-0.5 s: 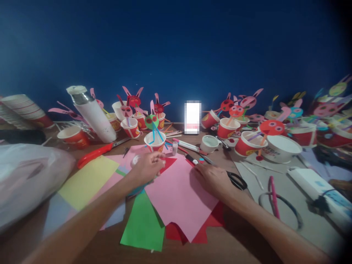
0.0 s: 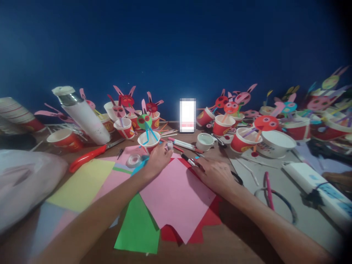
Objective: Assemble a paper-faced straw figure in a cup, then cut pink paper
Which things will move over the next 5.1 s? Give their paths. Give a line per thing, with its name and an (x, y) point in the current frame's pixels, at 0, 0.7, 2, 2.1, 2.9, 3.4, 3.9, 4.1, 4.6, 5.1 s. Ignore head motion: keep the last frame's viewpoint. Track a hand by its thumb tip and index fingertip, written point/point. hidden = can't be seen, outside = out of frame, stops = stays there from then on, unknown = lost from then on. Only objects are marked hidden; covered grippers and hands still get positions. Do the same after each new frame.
pink paper sheet with notched corner: (177, 197) (177, 197) (174, 187) (174, 187) (176, 188) (178, 187) (178, 190) stops
white glue stick: (169, 147) (144, 192) (142, 188) (143, 187) (137, 186) (146, 192) (144, 188) (151, 178) (150, 174) (159, 177)
left hand: (172, 150)/(174, 149) (149, 194)/(149, 192) (145, 188)/(147, 188) (145, 188)/(146, 188) (140, 185)/(140, 188) (148, 192)/(149, 193) (148, 188)/(151, 190) (154, 181)/(156, 182) (153, 179)/(157, 169) (156, 184)/(161, 173)
right hand: (195, 166)/(197, 165) (196, 165)/(199, 166) (176, 227)/(166, 194) (172, 237)/(165, 203) (184, 220)/(181, 209) (174, 241)/(172, 225) (173, 226)/(169, 218) (175, 180)/(174, 181) (171, 147)/(170, 144) (173, 176)/(172, 169)

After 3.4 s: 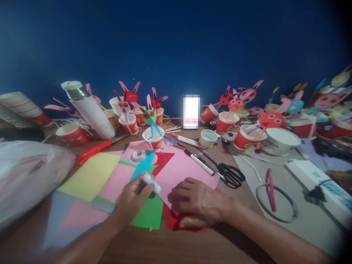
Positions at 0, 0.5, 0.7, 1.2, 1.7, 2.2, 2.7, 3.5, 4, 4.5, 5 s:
white glue stick: (151, 183) (151, 179) (157, 170) (155, 167) (164, 170) (163, 173) (164, 176) (158, 176) (174, 197) (177, 206) (177, 206)
translucent glue stick cap: hidden hidden hidden hidden (177, 166) (172, 171) (171, 175) (160, 173) (172, 193) (176, 204) (175, 203)
left hand: (153, 184)/(154, 185) (154, 180)/(155, 182) (159, 173)/(161, 175) (158, 172)/(161, 163) (160, 176)/(166, 167) (163, 180)/(166, 169) (165, 181)/(171, 173) (159, 180)/(162, 173) (177, 204)/(177, 199) (179, 208)/(181, 206) (178, 211)/(181, 206)
right hand: (178, 229)/(176, 214) (177, 215)/(173, 208) (179, 173)/(178, 174) (175, 142)/(174, 140) (177, 169)/(176, 163) (175, 173)/(172, 169) (173, 176)/(169, 174) (184, 197)/(181, 186) (187, 203)/(182, 190) stops

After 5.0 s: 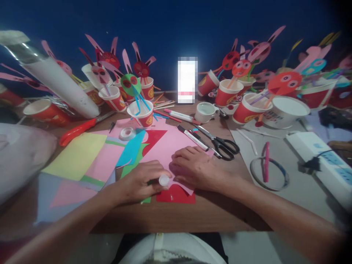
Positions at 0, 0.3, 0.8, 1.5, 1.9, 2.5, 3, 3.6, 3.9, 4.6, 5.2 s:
translucent glue stick cap: (164, 180) (165, 180) (165, 181) (167, 180) (167, 180) (170, 183) (173, 187) (174, 187) (174, 187) (174, 185) (171, 181)
clear ballpoint pen with black grip: (207, 144) (207, 144) (204, 139) (200, 130) (195, 140) (163, 147) (156, 154) (150, 159) (153, 156) (177, 156) (202, 183)
left hand: (167, 186)/(170, 182) (167, 187)/(169, 183) (168, 188)/(169, 183) (167, 188)/(168, 185) (167, 188)/(165, 189) (164, 186)/(166, 187) (165, 186)/(164, 189) (165, 186)/(164, 187) (165, 185)/(165, 186) (164, 186)/(167, 187) (167, 187)/(170, 186)
right hand: (177, 176)/(174, 168) (177, 177)/(173, 168) (199, 136)/(195, 136) (204, 132)/(204, 127) (197, 134)/(188, 127) (159, 149)/(163, 155) (154, 159)/(158, 164) (149, 166)/(154, 170) (151, 162)/(156, 167) (170, 164)/(170, 169) (184, 184)/(181, 185)

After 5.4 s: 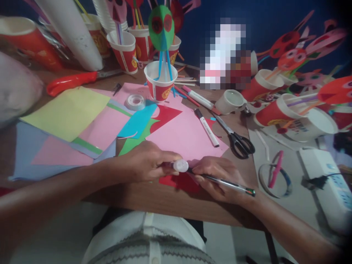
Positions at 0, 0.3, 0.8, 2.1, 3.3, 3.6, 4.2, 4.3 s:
white glue stick: (178, 166) (178, 165) (178, 166) (179, 166) (173, 158) (166, 140) (163, 154) (164, 155)
translucent glue stick cap: (182, 166) (183, 165) (185, 165) (185, 166) (175, 152) (161, 126) (161, 150) (162, 153)
clear ballpoint pen with black grip: (221, 182) (220, 192) (199, 214) (214, 154) (191, 115) (205, 132) (209, 140) (209, 141)
left hand: (177, 171)/(177, 169) (177, 173)/(179, 168) (178, 172)/(177, 172) (176, 172)/(177, 170) (173, 165)/(175, 163) (168, 144)/(169, 143) (165, 157)/(169, 154) (165, 158)/(170, 156)
right hand: (198, 178)/(195, 178) (196, 183)/(194, 185) (181, 190)/(182, 194) (195, 157)/(192, 159) (184, 117)/(186, 123) (201, 132)/(196, 128) (197, 141)/(190, 135) (197, 142)/(191, 135)

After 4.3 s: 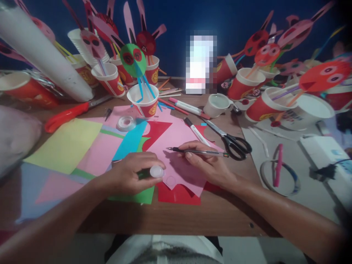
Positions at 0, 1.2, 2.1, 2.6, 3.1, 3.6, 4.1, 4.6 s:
translucent glue stick cap: (156, 172) (163, 172) (168, 171) (167, 170) (167, 171) (167, 173) stops
clear ballpoint pen with black grip: (198, 153) (199, 150) (199, 210) (194, 214) (199, 212) (205, 190) (204, 172) (195, 156)
left hand: (159, 177)/(164, 173) (163, 181)/(167, 176) (164, 182)/(165, 182) stops
right hand: (187, 156)/(180, 149) (190, 152)/(184, 149) (179, 200)/(174, 208) (177, 194)/(180, 205) (181, 196)/(180, 205) (184, 186)/(183, 188) (184, 174)/(182, 176) (177, 162)/(179, 167)

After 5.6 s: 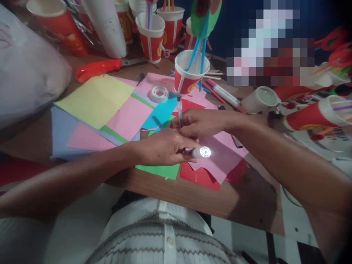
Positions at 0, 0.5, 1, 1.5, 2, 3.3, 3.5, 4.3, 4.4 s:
pink paper sheet with notched corner: (213, 145) (213, 145) (213, 145) (213, 145) (213, 145) (213, 145) (213, 145) (213, 143) (213, 136)
white glue stick: (196, 153) (197, 153) (196, 145) (188, 128) (169, 97) (165, 101) (161, 101) (168, 99) (181, 97)
translucent glue stick cap: (205, 152) (204, 151) (195, 135) (185, 118) (164, 84) (167, 87) (165, 93) (167, 81) (185, 91)
clear ballpoint pen with black grip: (180, 114) (181, 113) (243, 116) (245, 135) (252, 136) (255, 120) (247, 119) (254, 120) (254, 120)
left hand: (197, 160)/(192, 160) (197, 159)/(191, 160) (195, 151)/(198, 146) (187, 133)/(191, 127) (172, 99)/(170, 95) (167, 99)/(167, 80) (163, 105)/(166, 87) (176, 105)/(177, 100) (183, 110)/(177, 121)
right hand: (182, 134)/(186, 143) (181, 135)/(187, 141) (226, 115)/(227, 119) (232, 134)/(230, 134) (230, 135)/(227, 129) (245, 123)/(236, 116) (250, 122)/(238, 118) (204, 171)/(199, 153) (210, 160)/(202, 155)

